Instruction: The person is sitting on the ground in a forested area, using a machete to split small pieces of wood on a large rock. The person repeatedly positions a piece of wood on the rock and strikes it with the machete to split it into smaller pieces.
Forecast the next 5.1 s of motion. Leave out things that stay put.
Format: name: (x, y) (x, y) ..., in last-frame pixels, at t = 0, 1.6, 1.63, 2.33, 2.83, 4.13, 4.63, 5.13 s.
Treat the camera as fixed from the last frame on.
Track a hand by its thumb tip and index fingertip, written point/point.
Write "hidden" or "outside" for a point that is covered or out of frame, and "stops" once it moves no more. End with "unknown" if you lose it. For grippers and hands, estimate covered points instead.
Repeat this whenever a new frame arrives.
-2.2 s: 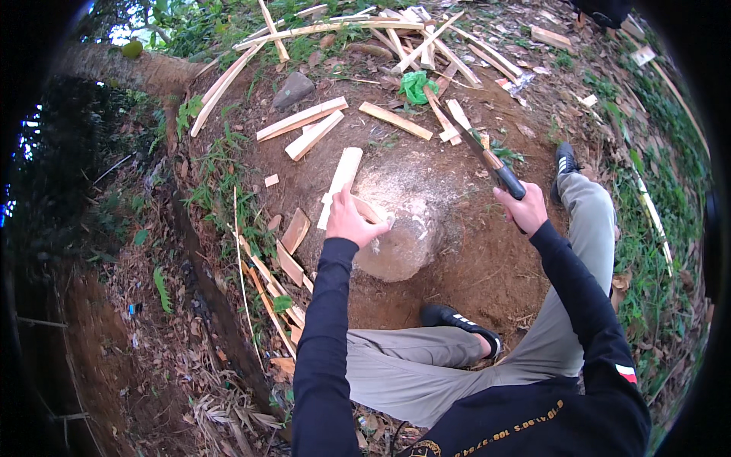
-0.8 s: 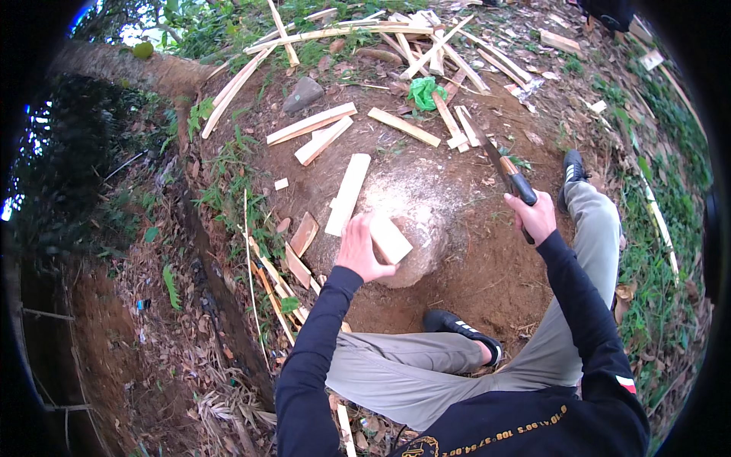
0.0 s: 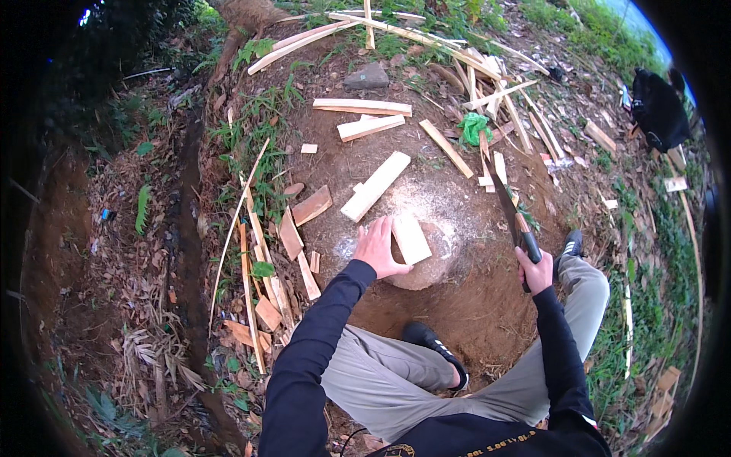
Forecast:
hand saw with black and wooden handle: (514, 219) (444, 270) (443, 270) (445, 276) (433, 248) (420, 231) (437, 255) (429, 228)
short pale wood block: (411, 239) (427, 233) (427, 233) (424, 234) (423, 236) stops
left hand: (409, 266)/(389, 215) (411, 225)/(398, 214) (410, 225)/(397, 214) (408, 223)/(400, 211) (407, 223)/(402, 214) stops
right hand: (518, 250)/(524, 262) (466, 336)/(471, 340) (465, 336)/(471, 341) (468, 345)/(477, 354) (455, 314)/(469, 325) (438, 292)/(456, 301) (453, 320)/(463, 326) (453, 287)/(468, 295)

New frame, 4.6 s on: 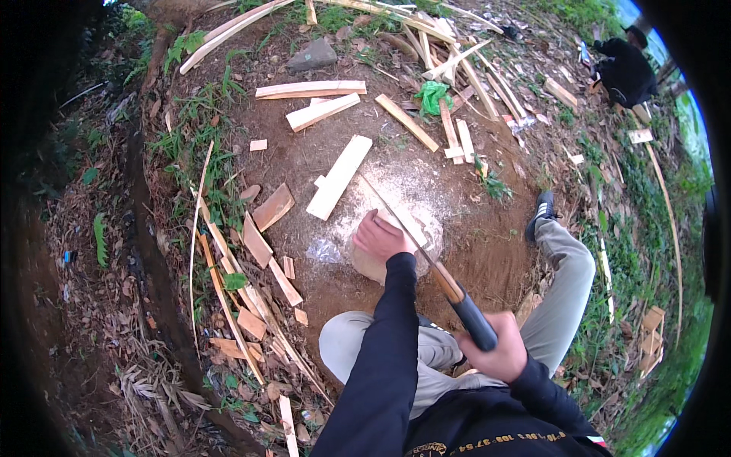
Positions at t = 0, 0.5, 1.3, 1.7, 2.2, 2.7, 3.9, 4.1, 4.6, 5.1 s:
hand saw with black and wooden handle: (431, 262) (417, 232) (406, 226) (418, 231) (417, 233) (429, 238) (415, 233) (435, 241) (419, 218) (445, 252)
right hand: (457, 328)/(468, 331) (452, 292)/(467, 297) (445, 288)/(458, 290) (455, 296)/(463, 296) (462, 294)/(472, 295) (467, 304)/(483, 304) (455, 291)/(469, 287) (471, 302)/(483, 299) (465, 282)/(479, 279) (486, 315)/(501, 313)

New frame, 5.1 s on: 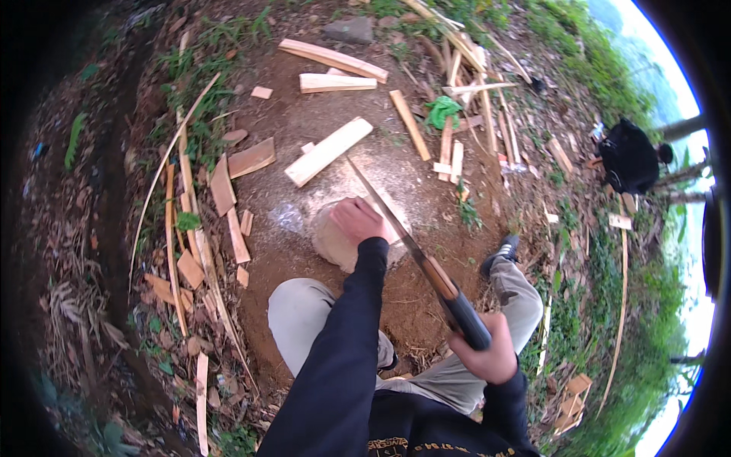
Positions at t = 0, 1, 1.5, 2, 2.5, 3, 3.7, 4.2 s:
hand saw with black and wooden handle: (418, 255) (402, 232) (428, 258) (400, 218) (411, 234) (435, 279) (420, 266) (432, 271)
right hand: (441, 327)/(455, 329) (422, 299)/(436, 300) (447, 334)/(445, 316) (416, 292)/(424, 288) (429, 301)/(439, 302) (456, 348)/(461, 349) (437, 337)/(440, 318) (453, 348)/(460, 344)

